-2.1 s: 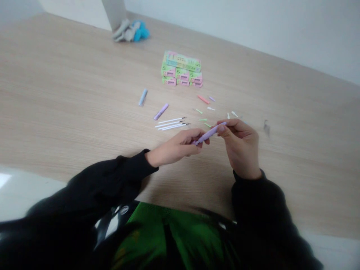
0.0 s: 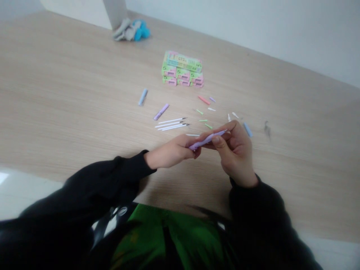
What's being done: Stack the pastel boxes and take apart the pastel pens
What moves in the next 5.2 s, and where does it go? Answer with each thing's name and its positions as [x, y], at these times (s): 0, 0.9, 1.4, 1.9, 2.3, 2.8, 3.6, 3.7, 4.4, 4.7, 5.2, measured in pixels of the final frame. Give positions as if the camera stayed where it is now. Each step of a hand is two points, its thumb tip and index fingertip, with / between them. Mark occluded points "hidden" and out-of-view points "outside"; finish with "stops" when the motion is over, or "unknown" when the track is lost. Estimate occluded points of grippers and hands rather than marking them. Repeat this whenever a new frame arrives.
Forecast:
purple pen front barrel: [215, 136] [217, 142] [220, 137] [257, 121] [224, 140] [188, 155] stops
purple pen rear barrel: [196, 146] [197, 155] [184, 159] hidden hidden hidden hidden [197, 147] [180, 134] [185, 138] [187, 144]
thick white pen refill: hidden hidden [199, 148] [214, 135] [203, 120] [206, 128] [231, 134] [224, 144] [229, 157] [232, 166] [232, 166]
left hand: [195, 158]/[195, 157] [188, 162]/[191, 161] [207, 151]/[202, 159] [205, 142]/[196, 152] [197, 128]/[190, 138] [199, 133]/[193, 143] [197, 132]/[194, 139] [191, 127]/[192, 132] [179, 121]/[183, 119] [182, 126]/[186, 125] [186, 129]/[191, 129]
right hand: [212, 136]/[218, 136] [215, 145]/[219, 141] [223, 132]/[228, 131] [266, 116]/[259, 116] [218, 133]/[224, 135] [201, 143]/[204, 142] [244, 116]/[239, 124] [228, 126]/[229, 134] [192, 151]/[194, 139] [183, 154]/[183, 138] [182, 156]/[178, 148]

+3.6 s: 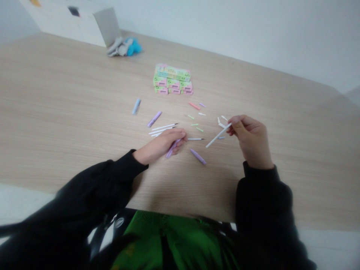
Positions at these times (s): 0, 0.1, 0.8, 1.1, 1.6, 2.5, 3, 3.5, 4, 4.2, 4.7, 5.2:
purple pen rear barrel: [173, 149] [173, 144] [168, 137] [172, 141] [174, 145] [179, 140] [215, 122] [209, 123] [211, 119] stops
thick white pen refill: [219, 135] [214, 145] [218, 157] [221, 165] [221, 165] [221, 165] [221, 165] [221, 165] [221, 165] [221, 165] [221, 165] hidden
small purple pen plunger: hidden hidden hidden hidden hidden hidden hidden hidden hidden [169, 118] [197, 121] [197, 130]
left hand: [188, 135]/[185, 142] [183, 132]/[183, 136] [172, 126]/[175, 124] [175, 131]/[178, 130] [179, 134]/[182, 133] [179, 132]/[183, 133] [166, 108]/[167, 116] [164, 110]/[167, 115] [168, 119]/[173, 115] [170, 121]/[175, 116] [183, 128]/[187, 126] [191, 138]/[195, 137]
right hand: [229, 119]/[226, 126] [217, 128]/[219, 136] [185, 153]/[186, 142] [177, 157]/[175, 142] [175, 159]/[172, 152] [191, 153]/[184, 148] [216, 128]/[213, 123] [210, 127]/[205, 125] [178, 122]/[182, 127] [179, 124]/[181, 126] [196, 124]/[195, 115] [195, 129]/[196, 126]

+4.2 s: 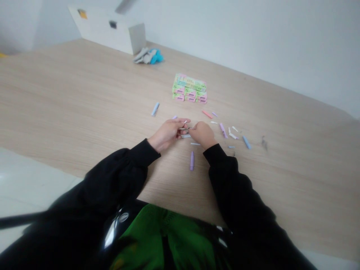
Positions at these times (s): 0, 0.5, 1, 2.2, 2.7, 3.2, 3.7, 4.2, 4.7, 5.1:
purple pen barrel with clip: [175, 118] [175, 118] [175, 118] [175, 118] [175, 118] [175, 118] [175, 118] [174, 120] [197, 130] [211, 139]
small purple pen plunger: [185, 122] [212, 128] [211, 136] [212, 137] [213, 138] [212, 139] [209, 140] [207, 144] [225, 134] [219, 136]
left hand: [186, 125]/[190, 122] [197, 133]/[201, 132] [205, 143]/[208, 143] [207, 142]/[207, 144] [207, 142]/[209, 144] [208, 140]/[207, 147] [211, 139]/[203, 146] [174, 119]/[168, 118] [193, 130]/[191, 134] [202, 143]/[200, 147]
right hand: [191, 129]/[193, 132] [211, 130]/[211, 122] [211, 135]/[211, 133] [214, 136]/[215, 134] [214, 137]/[215, 135] [214, 139]/[214, 137] [207, 142]/[207, 137] [207, 143]/[207, 137] [223, 134]/[227, 133] [216, 137]/[219, 135]

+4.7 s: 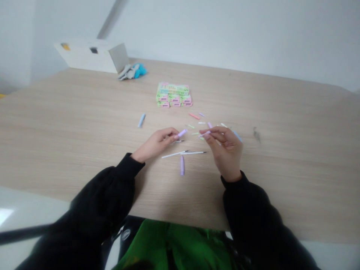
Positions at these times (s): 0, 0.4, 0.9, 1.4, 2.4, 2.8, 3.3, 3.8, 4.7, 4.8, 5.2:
purple pen barrel with clip: [181, 135] [190, 143] [186, 144] [191, 143] [172, 128] [153, 119] [163, 127] stops
small purple pen plunger: [206, 134] [200, 137] [196, 139] [197, 140] [198, 143] [233, 133] [228, 135] [220, 138] [207, 144] [205, 147] [197, 150]
left hand: [178, 135]/[178, 139] [188, 146]/[187, 150] [189, 144]/[189, 150] [189, 146]/[190, 148] [165, 121]/[166, 123] [153, 122]/[153, 119] [157, 132]/[156, 131] [157, 132]/[156, 131] [165, 132]/[164, 136] [167, 136]/[166, 140] [181, 146]/[179, 150]
right hand: [204, 135]/[208, 133] [199, 138]/[201, 137] [198, 140]/[194, 136] [194, 141]/[193, 138] [197, 140]/[195, 139] [234, 131]/[230, 127] [227, 134]/[225, 131] [220, 140]/[216, 138] [206, 147]/[202, 144] [205, 148]/[201, 146] [199, 153]/[195, 153]

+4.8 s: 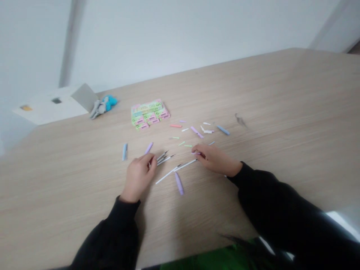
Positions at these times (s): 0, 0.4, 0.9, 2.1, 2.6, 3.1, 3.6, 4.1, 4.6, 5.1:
white pen refill: [187, 165] [187, 165] [187, 165] [187, 165] [187, 165] [187, 165] [183, 165] [178, 159] [179, 161] [165, 151]
small purple pen plunger: [196, 154] [188, 162] [183, 170] [195, 141] [194, 141] stops
left hand: [155, 157]/[156, 162] [170, 164]/[171, 168] [183, 175]/[183, 185] [176, 168]/[179, 166] [171, 165]/[174, 164] [169, 165]/[170, 168] [170, 166]/[171, 168] [172, 164]/[171, 171] [175, 167]/[177, 172] [163, 157]/[165, 164]
right hand: [197, 155]/[192, 154] [191, 162]/[187, 165] [180, 174]/[183, 174] [197, 141]/[195, 144] [198, 142]/[194, 141] [194, 159]/[188, 159] [193, 158]/[191, 161] [193, 151]/[190, 155] [191, 155]/[189, 160] [196, 177]/[193, 177]

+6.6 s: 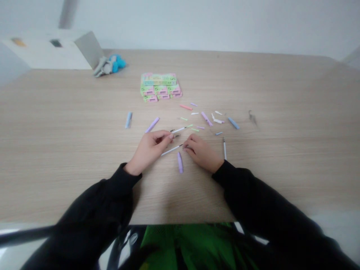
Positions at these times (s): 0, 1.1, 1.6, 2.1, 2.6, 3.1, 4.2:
white pen refill: [178, 130] [180, 132] [179, 133] [190, 135] [199, 139] [214, 141] [206, 133]
left hand: [175, 136]/[175, 142] [176, 138]/[176, 144] [177, 139]/[177, 145] [181, 145]/[183, 150] [191, 156]/[186, 167] [164, 128]/[168, 133] [159, 127]/[165, 125]
right hand: [185, 148]/[183, 150] [198, 142]/[195, 142] [198, 142]/[195, 140] [195, 134]/[194, 143] [200, 131]/[199, 141] [208, 129]/[212, 141] [206, 135]/[198, 130]

